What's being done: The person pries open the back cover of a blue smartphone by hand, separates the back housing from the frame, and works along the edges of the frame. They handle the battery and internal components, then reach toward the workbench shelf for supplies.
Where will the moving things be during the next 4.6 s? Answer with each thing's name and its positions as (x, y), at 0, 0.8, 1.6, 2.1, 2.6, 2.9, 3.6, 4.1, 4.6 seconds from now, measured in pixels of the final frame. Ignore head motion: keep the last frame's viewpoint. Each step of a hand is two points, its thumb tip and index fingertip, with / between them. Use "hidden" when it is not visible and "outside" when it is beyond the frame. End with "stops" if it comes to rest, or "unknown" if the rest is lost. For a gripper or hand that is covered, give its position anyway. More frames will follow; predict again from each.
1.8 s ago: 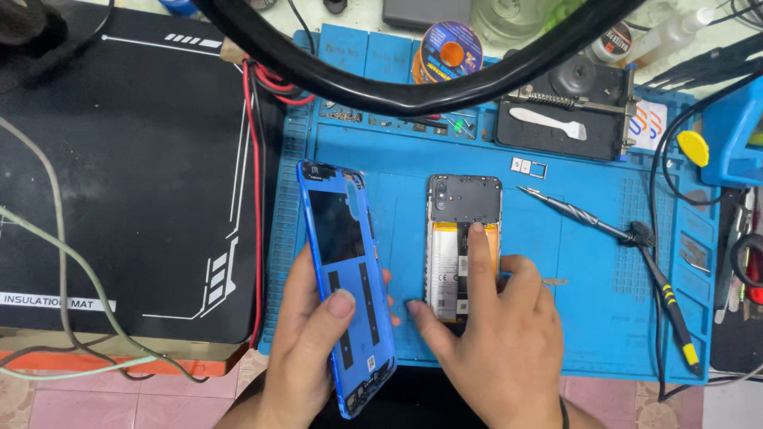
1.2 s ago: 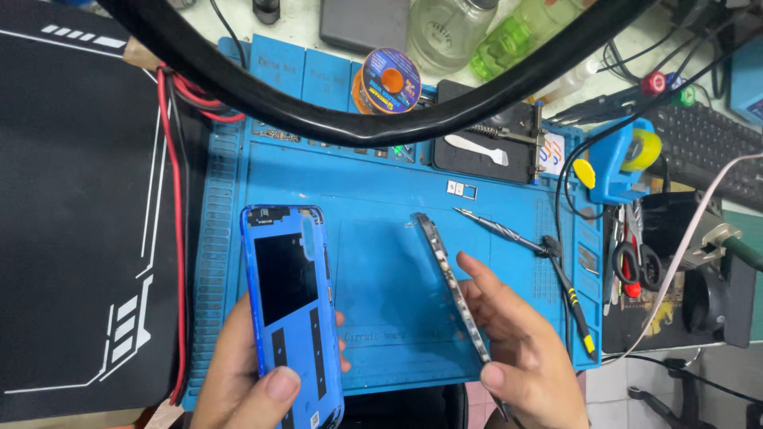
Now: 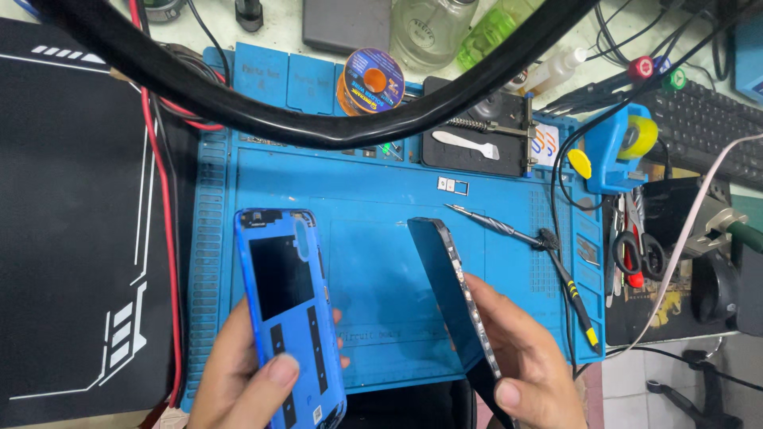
blue phone back cover: (290, 319) (314, 303) (333, 324) stops
smartphone body with black screen: (463, 322) (480, 344) (490, 397) (491, 404) (485, 398) stops
left hand: (287, 350)/(288, 274) (313, 366)/(248, 288) outside/(504, 348) outside/(515, 344) outside/(500, 335) outside/(504, 343) outside/(451, 307) outside/(458, 308) outside/(448, 311)
right hand: (508, 378)/(462, 285) (537, 411)/(468, 309) (582, 407)/(541, 359) (533, 390)/(537, 361) (520, 404)/(533, 371) (521, 407)/(535, 380) (529, 383)/(533, 361) (528, 385)/(533, 364) (533, 387)/(540, 367)

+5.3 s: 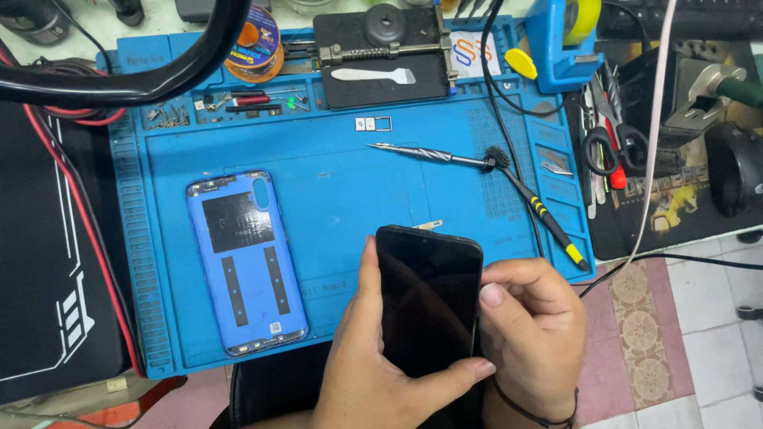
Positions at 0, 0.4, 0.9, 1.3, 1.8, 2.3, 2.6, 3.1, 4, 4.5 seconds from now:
right hand: (491, 291)/(491, 277) (492, 290)/(492, 278) (495, 289)/(495, 276) (489, 297)/(492, 274) (481, 299)/(487, 273) stops

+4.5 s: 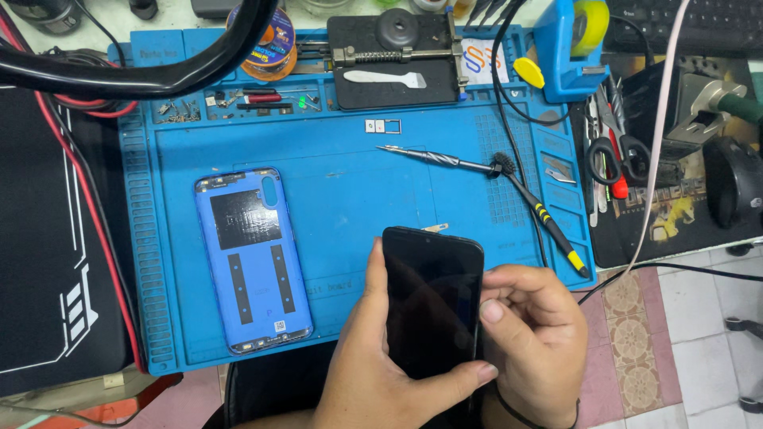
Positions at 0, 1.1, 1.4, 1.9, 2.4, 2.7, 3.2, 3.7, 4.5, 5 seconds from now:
smartphone body with black screen: (432, 317) (434, 320) (434, 319) (434, 320) (434, 321) (433, 320) (434, 319) (437, 319) (426, 314) (393, 314)
left hand: (485, 368)/(382, 235) (486, 375)/(378, 243) (486, 376)/(378, 243) (487, 373)/(380, 243) (485, 374)/(379, 243) (485, 373)/(382, 242) (486, 375)/(378, 242) (487, 374)/(375, 244) (480, 360)/(386, 226) (421, 352)/(362, 226)
right hand: (488, 306)/(495, 278) (495, 294)/(497, 280) (494, 294)/(496, 280) (493, 293)/(495, 279) (492, 295)/(495, 281) (494, 293)/(494, 279) (493, 290)/(495, 279) (496, 292)/(497, 279) (481, 308)/(488, 274) (506, 287)/(499, 268)

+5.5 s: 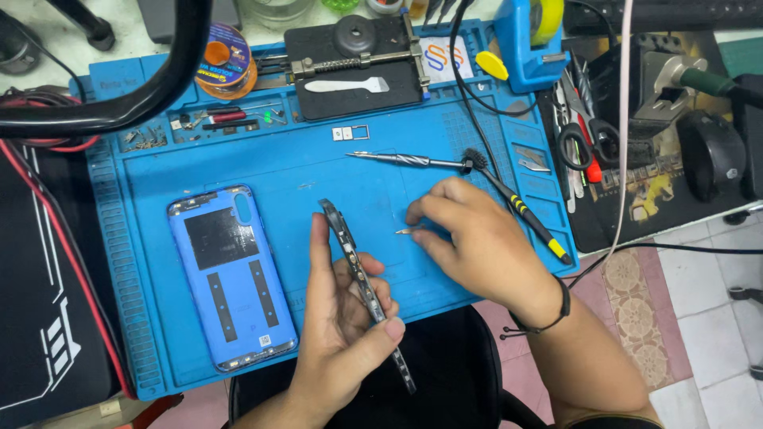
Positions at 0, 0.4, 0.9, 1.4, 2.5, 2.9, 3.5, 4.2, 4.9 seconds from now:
small metal blade: (409, 231) (398, 253) (382, 283) (373, 280) (370, 282) (373, 283) (370, 289) (371, 291) hidden
left hand: (396, 326)/(319, 223) (408, 329)/(320, 218) (404, 331)/(306, 225) (402, 334)/(308, 231) (398, 339)/(318, 230) (400, 341)/(322, 228) (402, 339)/(318, 230) (398, 342)/(321, 232) (390, 328)/(318, 222)
right hand: (418, 237)/(413, 219) (414, 239)/(407, 221) (401, 303)/(403, 281) (389, 304)/(394, 280) (390, 303)/(388, 284) (390, 302)/(390, 284) (385, 306)/(391, 285) (384, 310)/(389, 289) outside

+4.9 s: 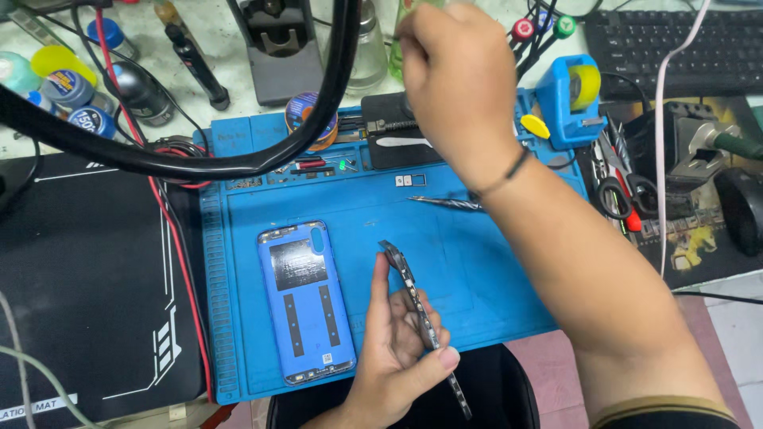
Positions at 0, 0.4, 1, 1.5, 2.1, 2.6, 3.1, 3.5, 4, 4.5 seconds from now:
small metal blade: hidden hidden hidden (431, 296) (433, 321) (431, 321) (430, 321) (434, 323) stops
left hand: (448, 357)/(382, 256) (452, 353)/(390, 253) (450, 354)/(384, 252) (446, 364)/(373, 258) (447, 368)/(374, 264) stops
right hand: (408, 40)/(406, 38) (366, 10)/(359, 7) (370, 1)/outside (449, 294)/(437, 284) (452, 326)/(442, 313) (451, 326)/(441, 314) (450, 327)/(439, 315) (453, 327)/(440, 317) (455, 325)/(443, 315) (456, 326)/(446, 316)

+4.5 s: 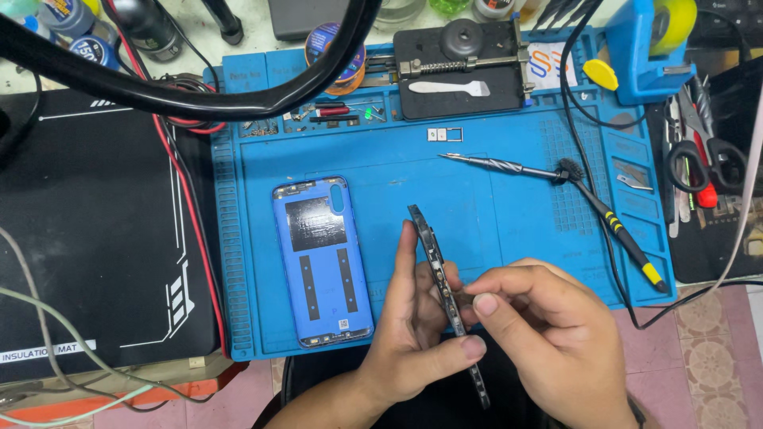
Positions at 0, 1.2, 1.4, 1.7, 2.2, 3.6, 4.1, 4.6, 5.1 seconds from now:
smartphone body with black screen: (449, 304) (452, 304) (450, 304) (454, 305) (455, 305) (473, 292) (476, 290) (480, 289) (470, 287)
small metal blade: (463, 297) (465, 297) (464, 298) (468, 300) (469, 299) (517, 265) (523, 264) (529, 264) (521, 264)
left hand: (471, 351)/(411, 226) (473, 354)/(412, 229) (474, 356)/(412, 231) (479, 355)/(415, 229) (481, 356)/(415, 228) (525, 341)/(439, 231) (529, 344)/(444, 229) (528, 344)/(447, 228) (522, 336)/(441, 224)
right hand: (485, 301)/(474, 289) (487, 301)/(474, 290) (486, 303)/(473, 291) (490, 303)/(479, 292) (493, 300)/(480, 291) (527, 279)/(538, 259) (533, 279)/(542, 261) (537, 279)/(547, 257) (530, 288)/(542, 263)

